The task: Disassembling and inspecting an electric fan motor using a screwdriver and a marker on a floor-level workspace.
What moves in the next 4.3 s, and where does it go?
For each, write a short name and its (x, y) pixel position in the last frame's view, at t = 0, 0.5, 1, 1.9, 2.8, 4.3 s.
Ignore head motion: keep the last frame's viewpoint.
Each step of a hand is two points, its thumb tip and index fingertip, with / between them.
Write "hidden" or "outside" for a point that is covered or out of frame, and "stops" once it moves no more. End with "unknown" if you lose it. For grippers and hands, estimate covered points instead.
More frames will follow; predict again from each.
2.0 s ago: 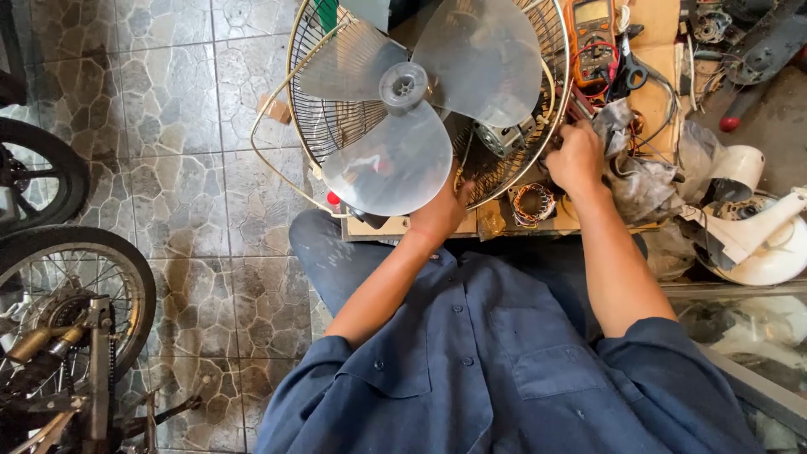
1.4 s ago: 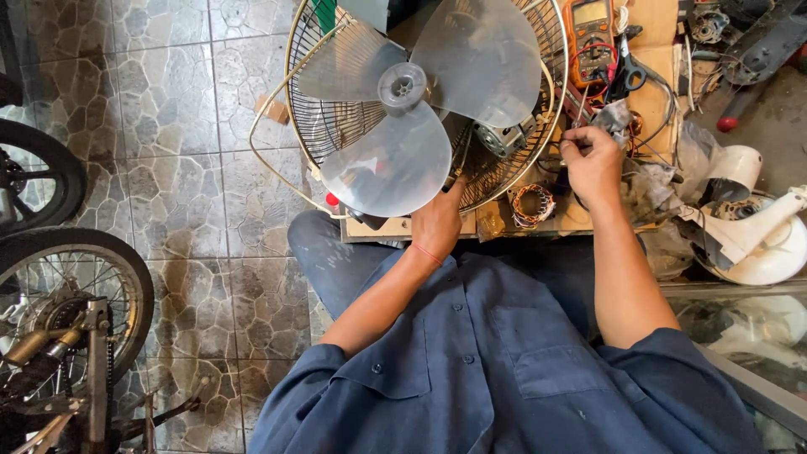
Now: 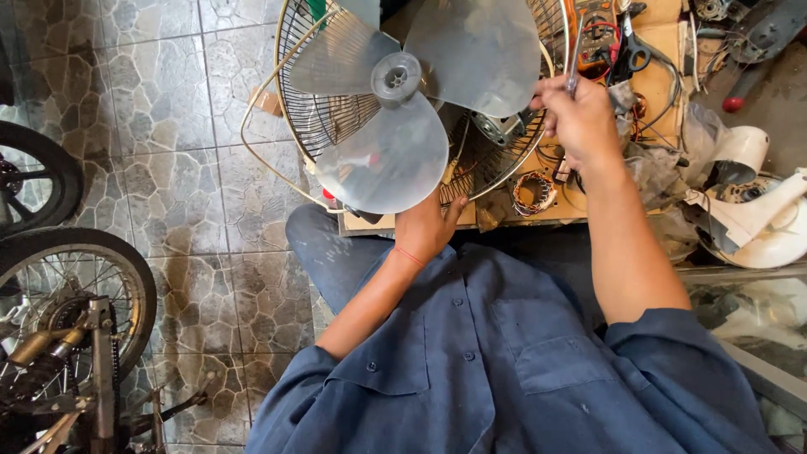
silver electric fan motor: (503, 124) (503, 124) (491, 123) (520, 178) (516, 204) (473, 163)
slim screwdriver: (575, 58) (584, 93) hidden hidden hidden hidden
left hand: (463, 200)/(440, 170) (500, 159)/(488, 129) (474, 176)/(464, 151) (479, 195)/(461, 148) (486, 181)/(504, 176) (453, 170)/(457, 156)
right hand: (547, 94)/(539, 88) (578, 121)/(606, 82) (484, 133)/(522, 73) (517, 218)/(504, 140) (536, 247)/(515, 145) (551, 129)/(554, 124)

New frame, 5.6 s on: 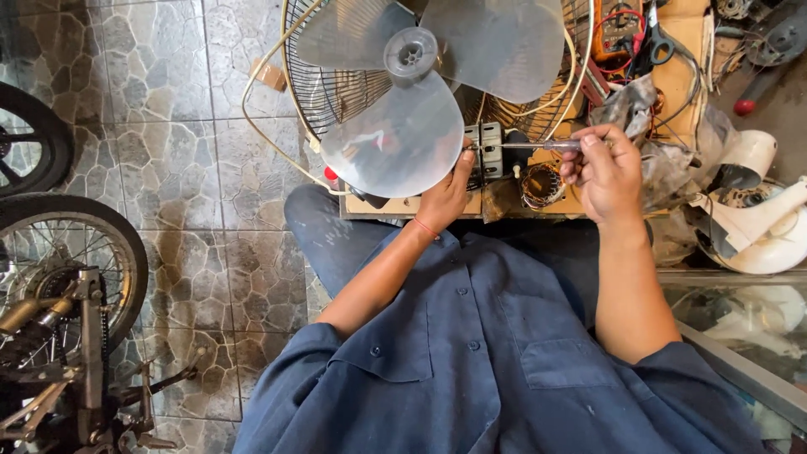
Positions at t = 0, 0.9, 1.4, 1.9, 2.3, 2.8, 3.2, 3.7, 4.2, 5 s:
right hand: (589, 135)/(581, 133) (577, 139)/(570, 135) (581, 137)/(572, 132) (571, 139)/(568, 122) (578, 128)/(570, 115) (572, 133)/(573, 113) (580, 126)/(570, 122) (575, 127)/(572, 114) (568, 139)/(571, 115) (575, 130)/(565, 119)

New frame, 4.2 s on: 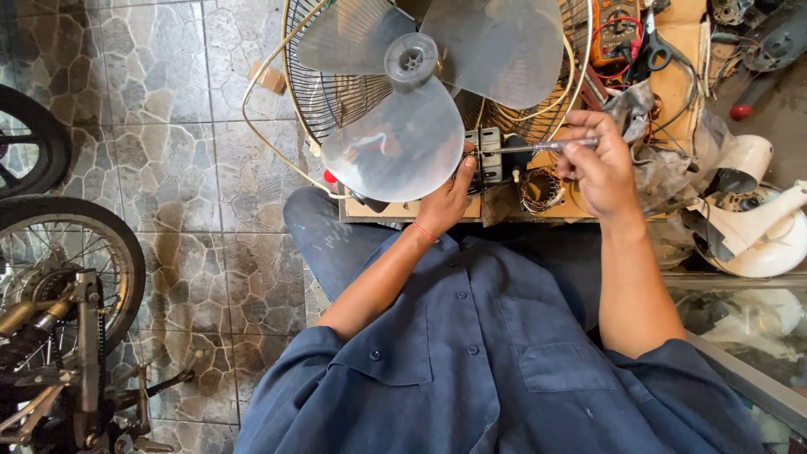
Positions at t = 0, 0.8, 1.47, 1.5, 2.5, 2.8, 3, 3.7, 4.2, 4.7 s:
silver electric fan motor: (488, 156) (488, 156) (488, 155) (488, 157) (487, 156) (487, 157) (486, 156) (488, 156) (488, 152) (532, 178)
slim screwdriver: (545, 146) (544, 146) (542, 144) (543, 145) (543, 145) (542, 144) (542, 145) (542, 144) (553, 143) (580, 148)
left hand: (470, 164)/(474, 149) (470, 165)/(473, 150) (470, 162)/(474, 150) (470, 163)/(475, 151) (471, 159)/(474, 148) (470, 161)/(474, 148) (470, 161)/(473, 150) (470, 161)/(473, 149) (508, 176)/(472, 142) (536, 212)/(513, 193)
right hand: (569, 140)/(572, 117) (576, 131)/(565, 121) (576, 126)/(568, 114) (574, 128)/(568, 110) (573, 125)/(566, 123) (569, 129)/(566, 114) (575, 126)/(565, 118) (571, 131)/(571, 108) (573, 137)/(573, 130) (577, 151)/(542, 132)

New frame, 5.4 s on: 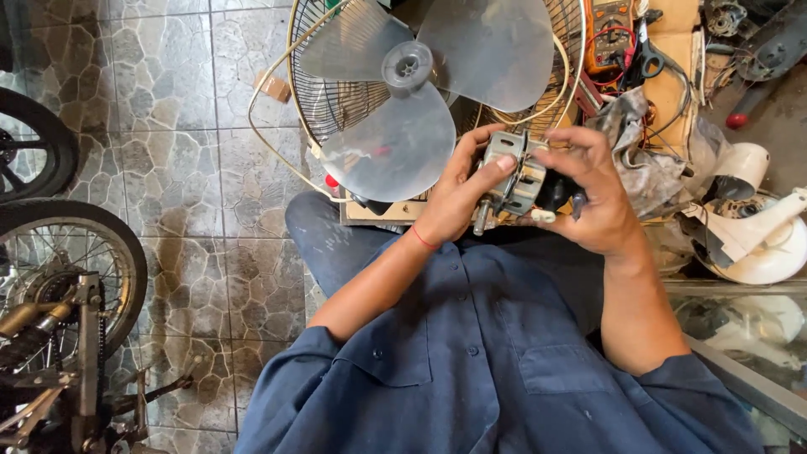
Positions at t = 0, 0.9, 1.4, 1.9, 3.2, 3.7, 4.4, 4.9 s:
silver electric fan motor: (521, 174) (540, 162) (515, 176) (511, 179) (505, 183) (544, 172) (506, 176) (507, 179)
slim screwdriver: hidden (623, 144) (599, 189) (578, 196) (602, 150) (625, 154) (572, 195) (564, 198)
left hand: (513, 164)/(506, 124) (540, 198)/(512, 118) (499, 181)/(502, 127) (494, 184)/(497, 133) (490, 191)/(488, 141) (533, 216)/(504, 130) (484, 175)/(493, 137) (488, 179)/(493, 140)
right hand: (518, 221)/(536, 149) (573, 185)/(593, 119) (607, 206)/(602, 177) (590, 205)/(577, 187) (594, 180)/(607, 164) (565, 211)/(582, 147) (584, 211)/(571, 188) (578, 213)/(559, 194)

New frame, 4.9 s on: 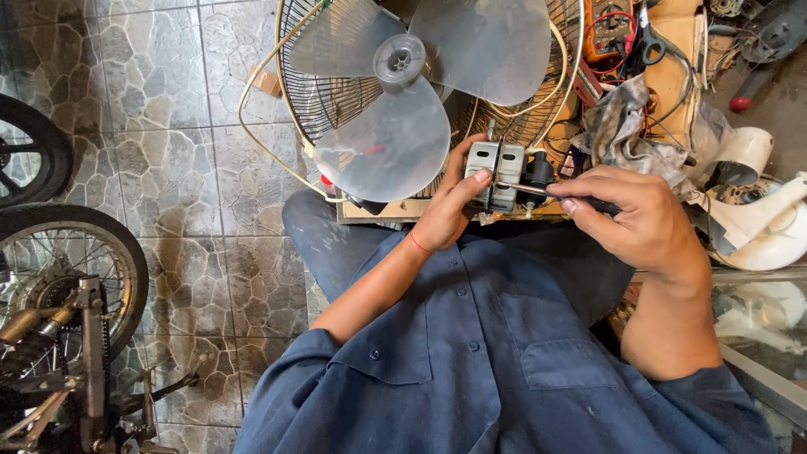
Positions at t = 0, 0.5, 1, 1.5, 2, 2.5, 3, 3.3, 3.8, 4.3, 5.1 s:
silver electric fan motor: (502, 177) (501, 177) (498, 174) (521, 176) (498, 177) (505, 173) (533, 164) (533, 181) (497, 162) stops
slim screwdriver: (560, 195) (558, 197) (566, 189) (587, 163) (571, 153) (580, 164) (602, 151) (600, 147) (564, 176) (559, 171) (543, 175)
left hand: (482, 177)/(487, 137) (485, 178)/(487, 137) (481, 182)/(479, 134) (502, 193)/(486, 124) (488, 181)/(489, 136) (504, 204)/(484, 144) (523, 200)/(488, 119) (541, 239)/(517, 126) (516, 201)/(484, 129) (515, 203)/(483, 130) (516, 203)/(492, 135)
right hand: (575, 210)/(555, 192) (570, 212)/(554, 191) (584, 200)/(564, 187) (539, 205)/(550, 166) (581, 173)/(569, 138) (559, 194)/(568, 167) (551, 191)/(586, 141) (557, 214)/(582, 156) (569, 187)/(560, 167) (568, 186)/(559, 163) (567, 189)/(556, 172)

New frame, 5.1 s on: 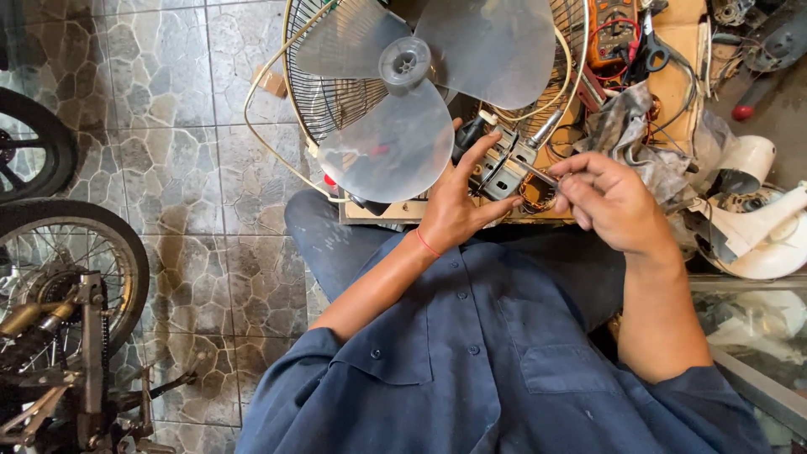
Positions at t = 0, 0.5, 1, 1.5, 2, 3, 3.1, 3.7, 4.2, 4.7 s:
silver electric fan motor: (501, 164) (500, 165) (500, 166) (503, 167) (534, 177) (470, 158) stops
slim screwdriver: (545, 178) (556, 179) (559, 181) (543, 184) (543, 164) (542, 131) (547, 137) (578, 106) hidden hidden
translucent three-blade fan propeller: (403, 63) (403, 63) (403, 63) (403, 63) (403, 63) (385, 66) (381, 68) (378, 79) (382, 81) (375, 85)
left hand: (518, 205)/(495, 137) (521, 206)/(488, 134) (518, 205)/(490, 135) (524, 202)/(498, 134) (544, 226)/(501, 128) (362, 134)/(366, 102) (357, 136)/(362, 104) (351, 150)/(352, 121) stops
right hand: (569, 191)/(558, 174) (565, 191)/(560, 172) (558, 193)/(557, 173) (562, 197)/(554, 185) (538, 216)/(541, 142) (527, 154)/(533, 132) (538, 148)/(542, 122) (573, 128)/(565, 110) (559, 103)/(562, 99) (555, 99)/(572, 104)

